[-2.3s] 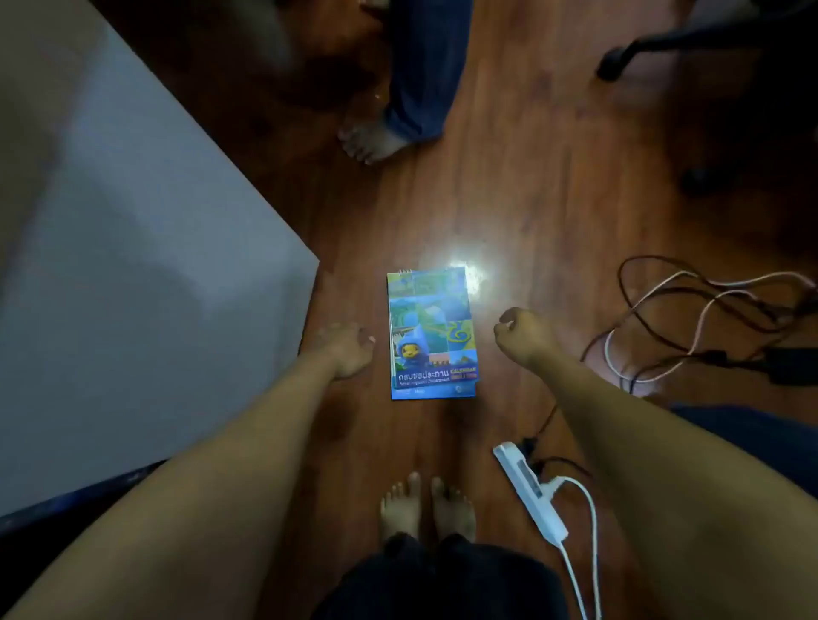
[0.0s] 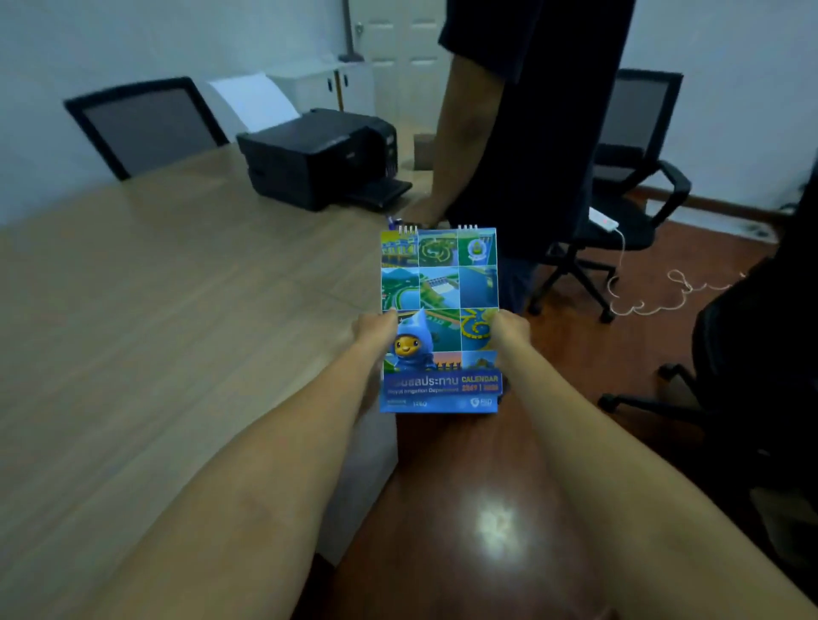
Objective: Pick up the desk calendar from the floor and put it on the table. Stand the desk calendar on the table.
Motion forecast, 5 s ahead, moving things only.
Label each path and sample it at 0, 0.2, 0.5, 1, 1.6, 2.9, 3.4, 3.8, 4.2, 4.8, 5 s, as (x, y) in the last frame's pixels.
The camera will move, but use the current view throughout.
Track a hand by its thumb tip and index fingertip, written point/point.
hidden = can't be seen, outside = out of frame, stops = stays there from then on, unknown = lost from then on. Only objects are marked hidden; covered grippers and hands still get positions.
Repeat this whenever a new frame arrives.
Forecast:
blue spiral-bound desk calendar: (440, 321) (356, 308) (136, 351) outside outside outside outside outside outside outside outside
right hand: (489, 319)/(484, 309) (400, 297)/(397, 296) (208, 327)/(196, 327) outside outside outside outside outside outside outside outside

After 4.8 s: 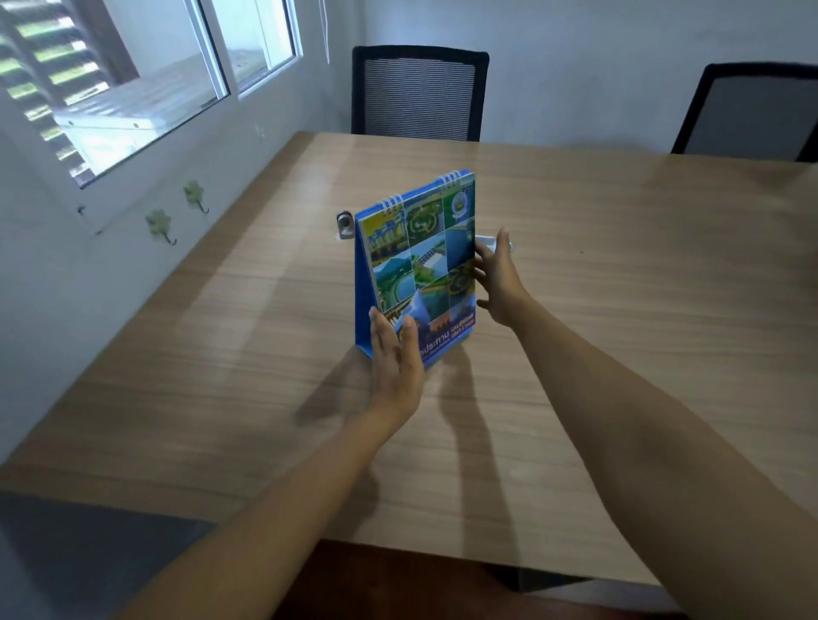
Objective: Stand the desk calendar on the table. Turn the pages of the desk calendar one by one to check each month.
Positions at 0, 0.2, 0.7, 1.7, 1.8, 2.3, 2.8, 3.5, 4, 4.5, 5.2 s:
blue spiral-bound desk calendar: (419, 268) (427, 273) (428, 276) (427, 286) (429, 291) (432, 301) (422, 306) (429, 298) (430, 303) (427, 283) (428, 282)
left hand: (411, 317)/(378, 305) (384, 292)/(362, 288) (364, 258)/(396, 271) (363, 273)/(378, 300) (363, 286)/(366, 284) (358, 293)/(366, 290) (340, 296)/(356, 298) (344, 294)/(363, 294) (345, 294)/(362, 296) (331, 159)/(370, 152) (368, 208)/(352, 193)
right hand: (505, 226)/(467, 239) (520, 252)/(477, 255) (526, 279)/(501, 281) (478, 286)/(489, 290) (478, 290)/(491, 300) (495, 286)/(509, 295) (577, 173)/(520, 193) (480, 201)/(490, 167) (536, 250)/(493, 285) (559, 153)/(505, 166) (502, 222)/(522, 201)

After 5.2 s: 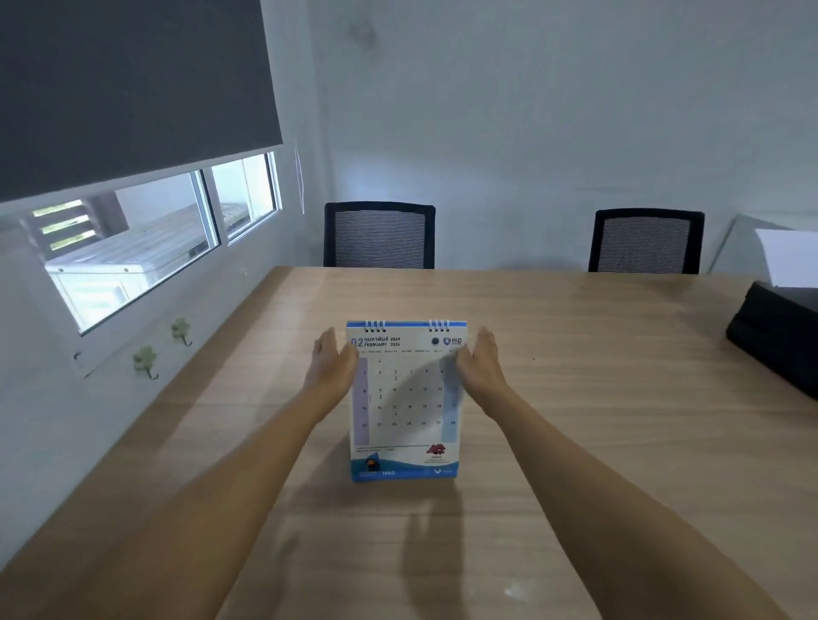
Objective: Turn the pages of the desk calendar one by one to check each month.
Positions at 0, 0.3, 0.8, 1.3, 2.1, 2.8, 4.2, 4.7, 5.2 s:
left hand: (354, 342)/(337, 329) (366, 396)/(375, 389) (350, 396)/(355, 409) (349, 360)/(350, 365) (352, 336)/(361, 314) (358, 396)/(376, 395) (361, 322)/(373, 302) (365, 341)/(369, 312) (363, 376)/(369, 361)
right hand: (463, 346)/(476, 328) (454, 393)/(444, 377) (454, 393)/(446, 396) (475, 360)/(470, 368) (447, 345)/(448, 315) (453, 395)/(442, 385) (448, 328)/(443, 302) (453, 353)/(447, 308) (446, 387)/(457, 366)

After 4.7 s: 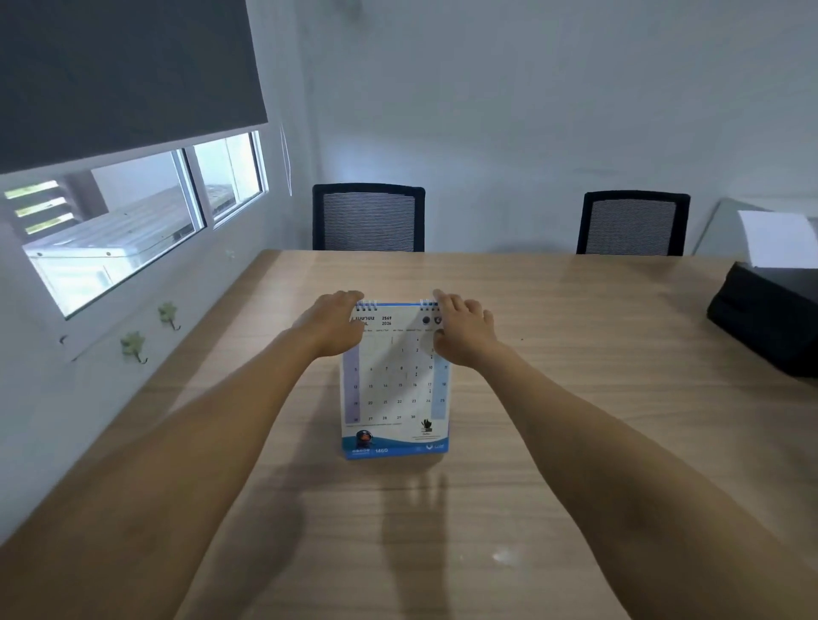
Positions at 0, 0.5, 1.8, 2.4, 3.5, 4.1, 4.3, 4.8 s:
blue spiral-bound desk calendar: (395, 378) (398, 381) (398, 387) (396, 382) (401, 396) (398, 383) stops
left hand: (356, 321)/(359, 293) (354, 356)/(360, 341) (331, 296)/(341, 293) (352, 327)/(356, 292) (340, 367)/(342, 375) (349, 292)/(368, 286) (360, 321)/(354, 288) (373, 334)/(355, 290)
right hand: (444, 332)/(437, 289) (437, 365)/(448, 345) (473, 305)/(458, 303) (434, 325)/(429, 292) (453, 354)/(449, 359) (453, 285)/(439, 286) (430, 314)/(433, 287) (430, 326)/(437, 291)

